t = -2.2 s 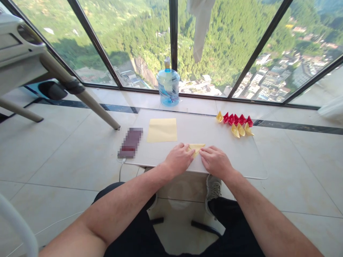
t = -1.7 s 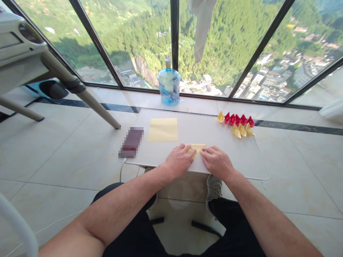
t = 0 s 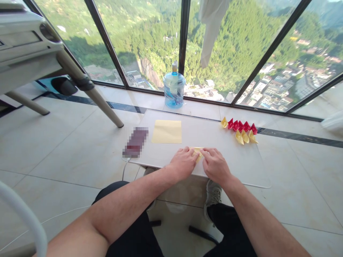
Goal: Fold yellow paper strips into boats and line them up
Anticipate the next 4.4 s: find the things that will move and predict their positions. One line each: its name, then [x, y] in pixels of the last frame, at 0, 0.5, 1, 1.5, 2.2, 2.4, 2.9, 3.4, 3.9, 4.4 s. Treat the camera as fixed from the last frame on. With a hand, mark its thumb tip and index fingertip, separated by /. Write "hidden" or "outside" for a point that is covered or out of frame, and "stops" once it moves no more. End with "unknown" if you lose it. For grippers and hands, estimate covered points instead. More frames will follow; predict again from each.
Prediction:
folded yellow paper: [198, 153] [197, 152] [198, 155] [202, 158] [201, 157] [202, 154] [204, 148] stops
left hand: [196, 162]/[199, 154] [196, 162]/[200, 153] [195, 160]/[198, 153] [197, 159]/[198, 156] [198, 160]/[198, 157] [200, 160]/[198, 161] [202, 160]/[206, 157] [202, 160]/[208, 153] stops
right hand: [205, 157]/[200, 149] [200, 157]/[196, 149] [214, 151]/[212, 145] [210, 174]/[205, 163] [207, 164]/[205, 167] [210, 160]/[209, 163] [210, 148]/[210, 150] stops

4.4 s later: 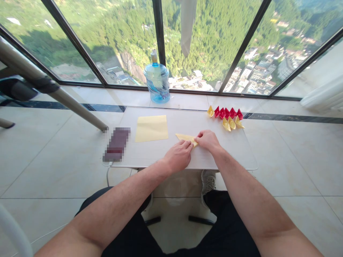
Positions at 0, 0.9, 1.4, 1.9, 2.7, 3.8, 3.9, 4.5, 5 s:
folded yellow paper: [189, 140] [191, 140] [193, 141] [193, 142] [190, 142] [189, 142] [189, 142] [189, 147] [189, 147]
left hand: [190, 153]/[194, 145] [190, 154]/[193, 145] [187, 151]/[193, 150] [186, 149]/[194, 148] [187, 145]/[186, 136] [187, 147]/[183, 141] [187, 147]/[184, 141] [183, 142]/[186, 140] [177, 143]/[180, 143]
right hand: [196, 139]/[197, 140] [200, 139]/[204, 136] [201, 139]/[201, 140] [191, 149]/[199, 142] [194, 143]/[192, 137] [193, 145]/[191, 137] [193, 145]/[191, 138] [192, 142]/[191, 142] [200, 141]/[199, 142]

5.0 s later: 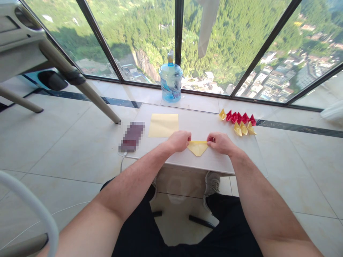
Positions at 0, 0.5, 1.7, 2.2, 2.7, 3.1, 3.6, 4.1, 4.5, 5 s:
folded yellow paper: [198, 147] [200, 151] [199, 151] [197, 153] [198, 152] [198, 153] [199, 154] [200, 147] stops
left hand: [187, 142]/[189, 142] [191, 144]/[193, 146] [187, 143]/[189, 146] [193, 145]/[196, 147] [190, 144]/[194, 146] [190, 148]/[193, 149] [193, 154]/[194, 151] [194, 144]/[198, 142] [193, 143]/[195, 144] [193, 144]/[198, 144]
right hand: [210, 143]/[208, 143] [206, 146]/[203, 146] [211, 147]/[208, 148] [205, 147]/[201, 148] [205, 147]/[200, 147] [203, 148]/[200, 150] [203, 149]/[201, 151] [205, 143]/[202, 143] stops

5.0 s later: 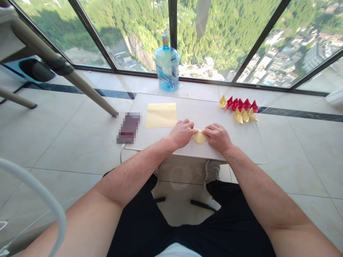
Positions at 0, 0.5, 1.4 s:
left hand: [192, 134]/[197, 134] [193, 134]/[196, 134] [187, 130]/[189, 130]
right hand: [206, 133]/[202, 133] [213, 135]/[207, 133] [218, 137]/[212, 133]

